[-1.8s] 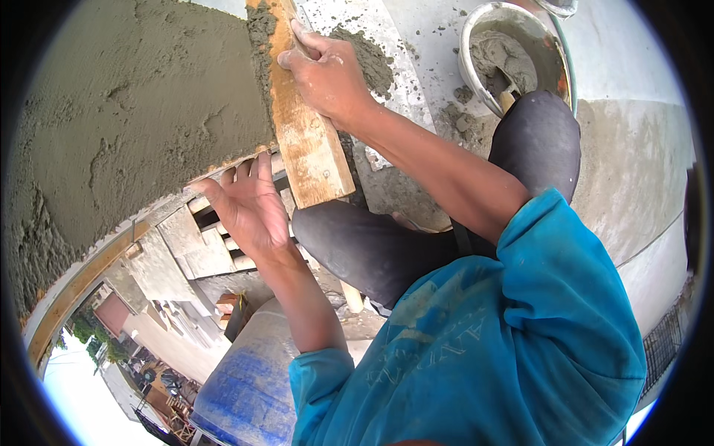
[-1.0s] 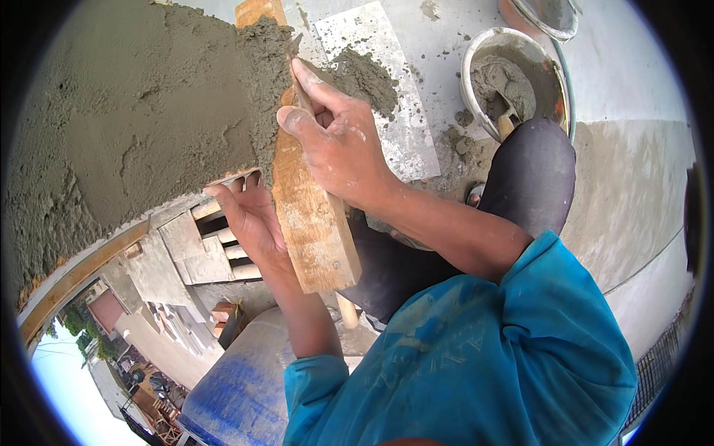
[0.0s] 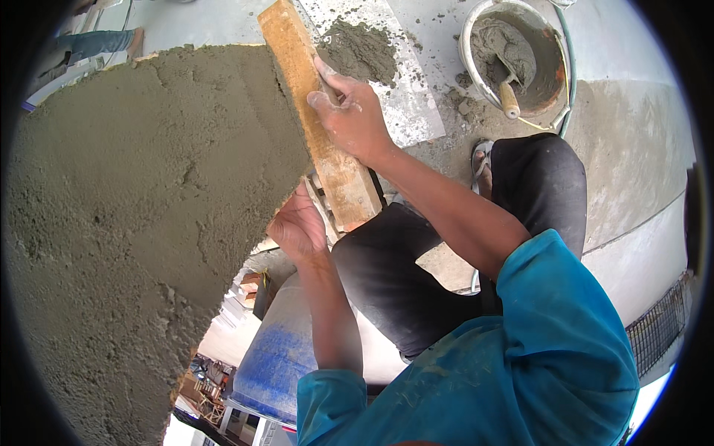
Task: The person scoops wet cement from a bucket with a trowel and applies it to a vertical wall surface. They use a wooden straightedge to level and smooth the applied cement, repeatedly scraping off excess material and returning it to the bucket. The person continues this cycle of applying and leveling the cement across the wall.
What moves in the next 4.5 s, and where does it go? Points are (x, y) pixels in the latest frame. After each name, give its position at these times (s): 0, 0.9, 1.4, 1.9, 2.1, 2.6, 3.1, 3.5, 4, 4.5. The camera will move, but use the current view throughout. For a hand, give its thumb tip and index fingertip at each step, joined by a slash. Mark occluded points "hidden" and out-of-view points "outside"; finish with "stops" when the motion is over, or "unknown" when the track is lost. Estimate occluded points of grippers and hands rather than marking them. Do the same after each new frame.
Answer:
wooden straightedge plank: (316, 109) (291, 131) (293, 141) (278, 153) (301, 102) (294, 112) (267, 174) (274, 145) (273, 124) (274, 162)
left hand: (245, 202)/(253, 164) (161, 393)/(169, 282) (166, 390)/(188, 285) (166, 371)/(188, 279) (162, 373)/(181, 275) (160, 376)/(177, 271) (168, 372)/(182, 268) (165, 377)/(173, 262) (159, 379)/(177, 258) (163, 377)/(171, 273)
right hand: (315, 98)/(319, 63) (289, 128)/(298, 83) (287, 134)/(303, 90) (285, 169)/(291, 103) (286, 76)/(310, 61) (288, 88)/(309, 87) (263, 169)/(289, 161) (260, 128)/(282, 115) (253, 105)/(273, 89) (277, 140)/(285, 124)

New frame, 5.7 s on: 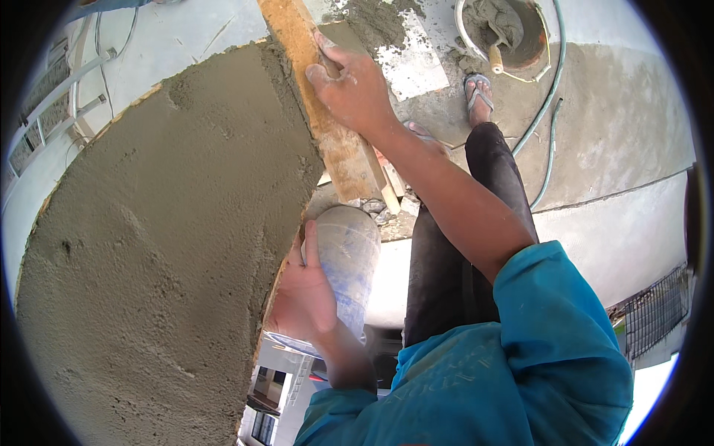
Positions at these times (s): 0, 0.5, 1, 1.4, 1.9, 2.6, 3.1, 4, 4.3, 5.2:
wooden straightedge plank: (319, 87) (298, 138) (289, 153) (297, 91) (308, 94) (263, 173) (246, 162) (215, 279) (177, 226) (198, 402)
left hand: (235, 316)/(240, 228) (229, 306)/(227, 237) (234, 301)/(229, 233) (211, 368)/(209, 263) (213, 365)/(202, 265) (225, 348)/(213, 260) (217, 336)/(226, 241) (202, 379)/(202, 296) (180, 417)/(179, 314) (173, 419)/(170, 305)
right hand: (312, 68)/(325, 39) (297, 133)/(304, 84) (293, 159)/(296, 105) (280, 76)/(292, 42) (283, 72)/(298, 37) (245, 156)/(263, 87) (213, 155)/(233, 83) (158, 279)/(161, 167) (116, 223)/(143, 116) (149, 439)/(102, 353)

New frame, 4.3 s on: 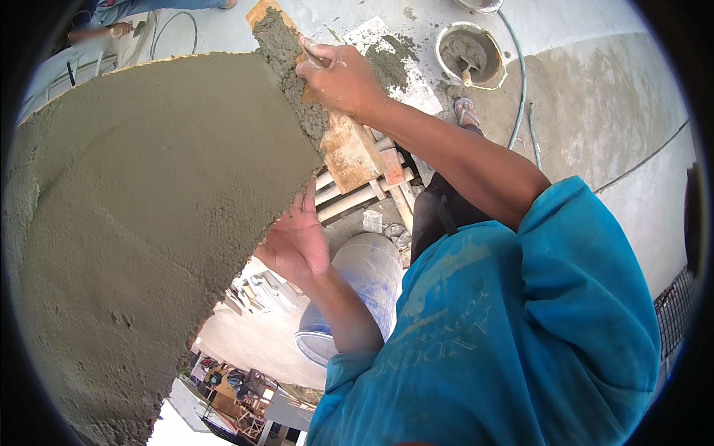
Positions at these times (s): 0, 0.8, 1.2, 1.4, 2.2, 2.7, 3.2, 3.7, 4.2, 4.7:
wooden straightedge plank: (314, 91) (312, 129) (345, 104) (378, 88) (367, 87) (359, 94) (354, 97) (358, 90) (384, 94) (426, 98)
left hand: (233, 244)/(265, 180) (233, 227)/(261, 171) (274, 232)/(297, 193) (343, 238)/(354, 226) (305, 228)/(310, 192) (275, 224)/(270, 191) (275, 219)/(267, 186) (277, 209)/(270, 177) (270, 224)/(276, 181) (350, 97)/(350, 91)
right hand: (305, 67)/(311, 52) (294, 99)/(296, 75) (344, 76)/(347, 56) (385, 66)/(379, 63) (363, 76)/(366, 66) (355, 84)/(359, 75) (353, 87)/(356, 74) (352, 82)/(357, 70) (377, 84)/(382, 70) (424, 93)/(425, 78)

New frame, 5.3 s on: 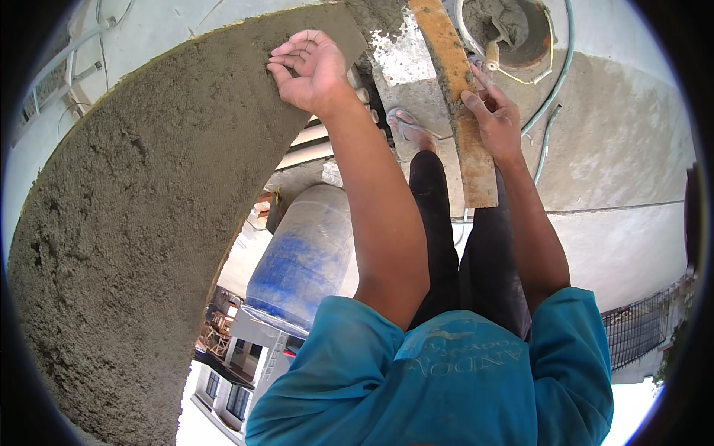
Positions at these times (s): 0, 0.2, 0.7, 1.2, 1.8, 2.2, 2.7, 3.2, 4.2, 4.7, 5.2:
wooden straightedge plank: (460, 95) (476, 91) (319, 48) (310, 60) (208, 161) (104, 231) (84, 318) (63, 363) (108, 425) hidden hidden
left hand: (268, 64)/(272, 60) (301, 64)/(307, 59) (215, 258)/(236, 201) (170, 340)/(161, 242) (175, 313)/(174, 225) (211, 363)/(177, 326) (149, 371)/outside (147, 388)/outside (154, 402)/outside (149, 389)/outside (148, 392)/outside
right hand: (463, 96)/(469, 71) (479, 89)/(487, 65) (310, 38)/(327, 15) (296, 46)/(316, 17) (205, 175)/(224, 86) (89, 247)/(59, 128) unknown

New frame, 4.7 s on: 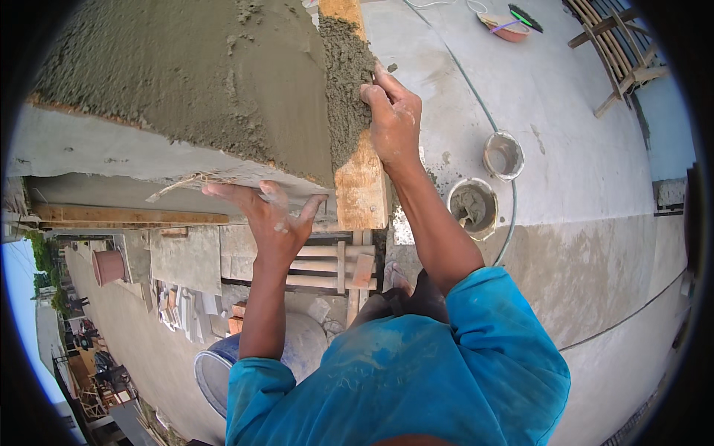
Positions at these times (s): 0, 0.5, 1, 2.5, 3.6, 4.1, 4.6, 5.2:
wooden straightedge plank: (353, 108) (344, 112) (339, 83) outside outside (192, 1) (429, 199) (417, 231)
left hand: (320, 195)/(267, 177) (320, 194)/(268, 176) (320, 194)/(273, 174) (324, 185)/(285, 154) (339, 204)/(292, 158) (332, 201)/(301, 161) (411, 324)/(408, 252) (415, 254)/(413, 249)
right hand: (362, 92)/(372, 70) (358, 92)/(369, 63) (351, 55)/(356, 70) unknown

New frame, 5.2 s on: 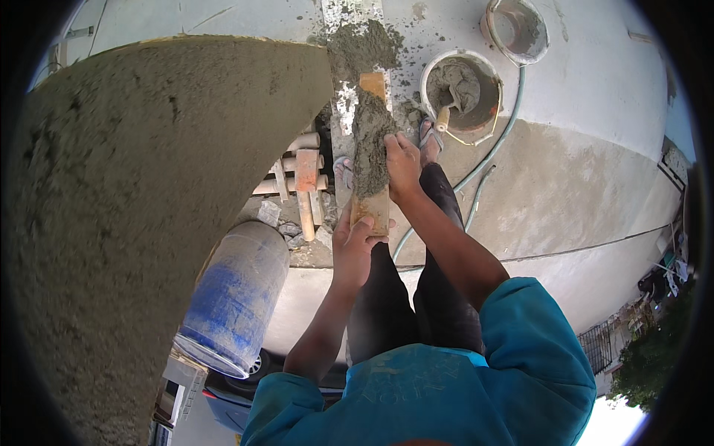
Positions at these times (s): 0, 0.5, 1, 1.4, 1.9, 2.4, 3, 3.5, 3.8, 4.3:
wooden straightedge plank: (371, 154) (353, 82) (375, 110) (390, 142) hidden hidden hidden hidden hidden hidden
left hand: (365, 214)/(365, 192) (350, 97)/(351, 101) (362, 172)/(357, 157) (345, 333)/(339, 267) outside unknown
right hand: (385, 134)/(379, 141) (443, 114)/(458, 108) (457, 129)/(462, 120) (449, 144)/(427, 74) unknown

